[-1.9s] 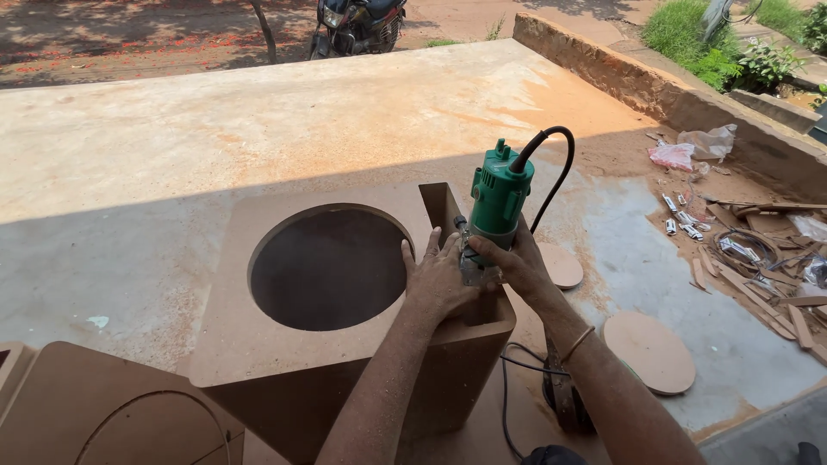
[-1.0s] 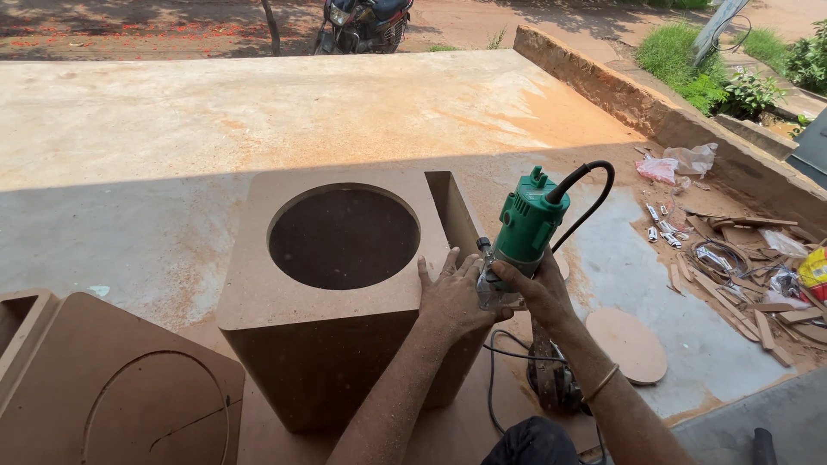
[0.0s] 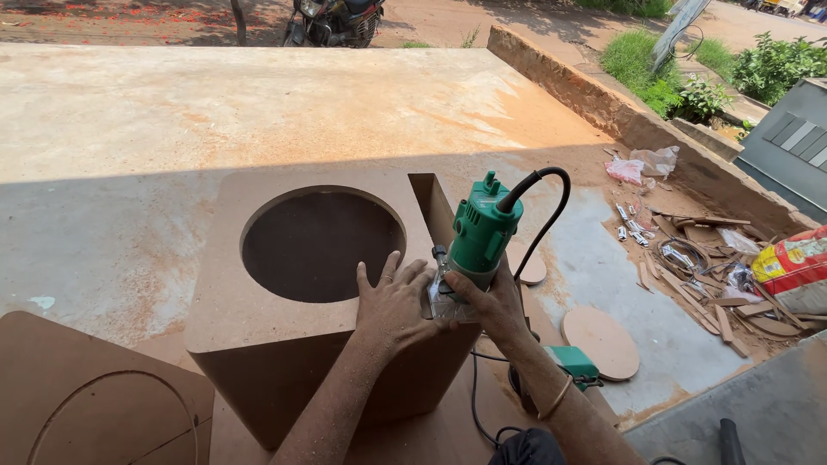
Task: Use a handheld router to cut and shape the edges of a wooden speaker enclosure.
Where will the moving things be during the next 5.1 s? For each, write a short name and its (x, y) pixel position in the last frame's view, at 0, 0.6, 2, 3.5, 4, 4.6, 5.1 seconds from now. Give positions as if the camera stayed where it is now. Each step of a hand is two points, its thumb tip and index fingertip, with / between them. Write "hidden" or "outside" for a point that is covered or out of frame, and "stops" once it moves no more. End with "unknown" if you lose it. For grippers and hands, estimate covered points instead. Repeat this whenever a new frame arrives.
green handheld trim router: (477, 245) (471, 182) (512, 109) (712, 438) (712, 456) (725, 425) (725, 425)
left hand: (461, 335)/(429, 272) (434, 167)/(431, 143) (477, 240)/(456, 230) (439, 205)/(426, 211) (396, 215)/(377, 229) (649, 344)/(645, 312) (354, 308)/(321, 298)
right hand: (452, 279)/(477, 243) (445, 217)/(463, 191) (484, 129)/(496, 122) (701, 425)/(687, 442) (706, 437)/outside (661, 394)/(641, 396) (482, 241)/(504, 221)

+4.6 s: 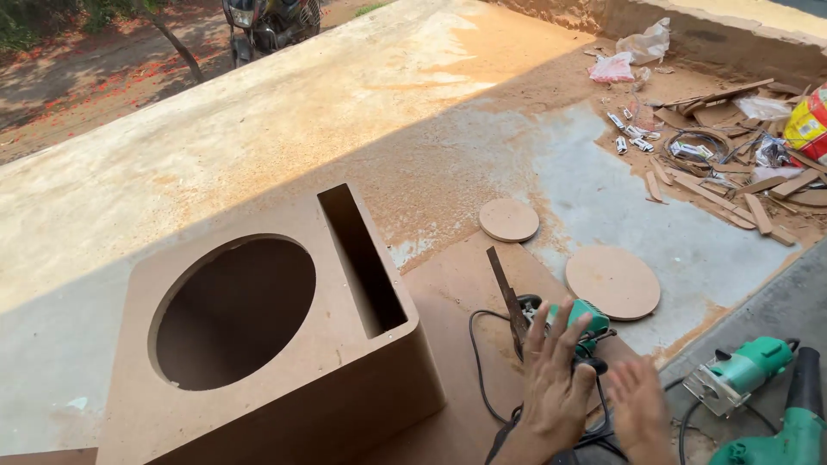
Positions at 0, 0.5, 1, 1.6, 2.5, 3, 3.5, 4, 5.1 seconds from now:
MDF speaker box with round hole and slot: (278, 342) (278, 342) (255, 348) (327, 338) (351, 365) (360, 351) stops
left hand: (578, 365)/(573, 323) (254, 412)/(220, 410) (139, 365)/(122, 351) (333, 439)/(320, 432) (348, 381)/(329, 343) (238, 426)/(258, 368) (210, 423)/(212, 427) (229, 418)/(212, 384) (242, 444)/(215, 385)
right hand: (649, 371)/(634, 372) (398, 276)/(427, 239) (347, 344)/(373, 290) (390, 421)/(395, 390) (367, 376)/(351, 328) (436, 349)/(405, 297) (453, 355)/(398, 302) (449, 359)/(403, 302) (444, 363)/(409, 300)

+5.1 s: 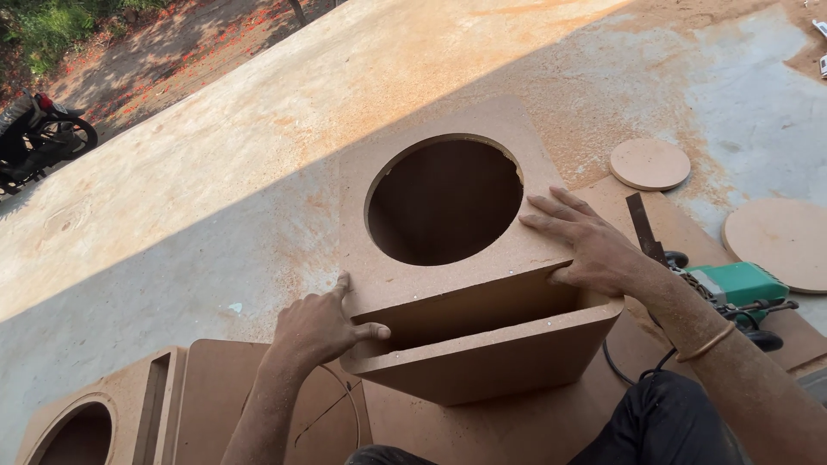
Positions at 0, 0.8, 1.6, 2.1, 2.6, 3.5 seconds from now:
MDF speaker box with round hole and slot: (468, 265) (431, 236) (383, 309) (388, 349) stops
left hand: (363, 335)/(338, 285) (380, 299)/(386, 279) (536, 292)/(486, 266) (677, 287)/(729, 289) (388, 274)/(386, 279) outside
right hand: (556, 284)/(521, 218) (508, 255)/(502, 240) (531, 252)/(521, 221) (744, 335)/(771, 291) (466, 366)/(484, 330) unknown

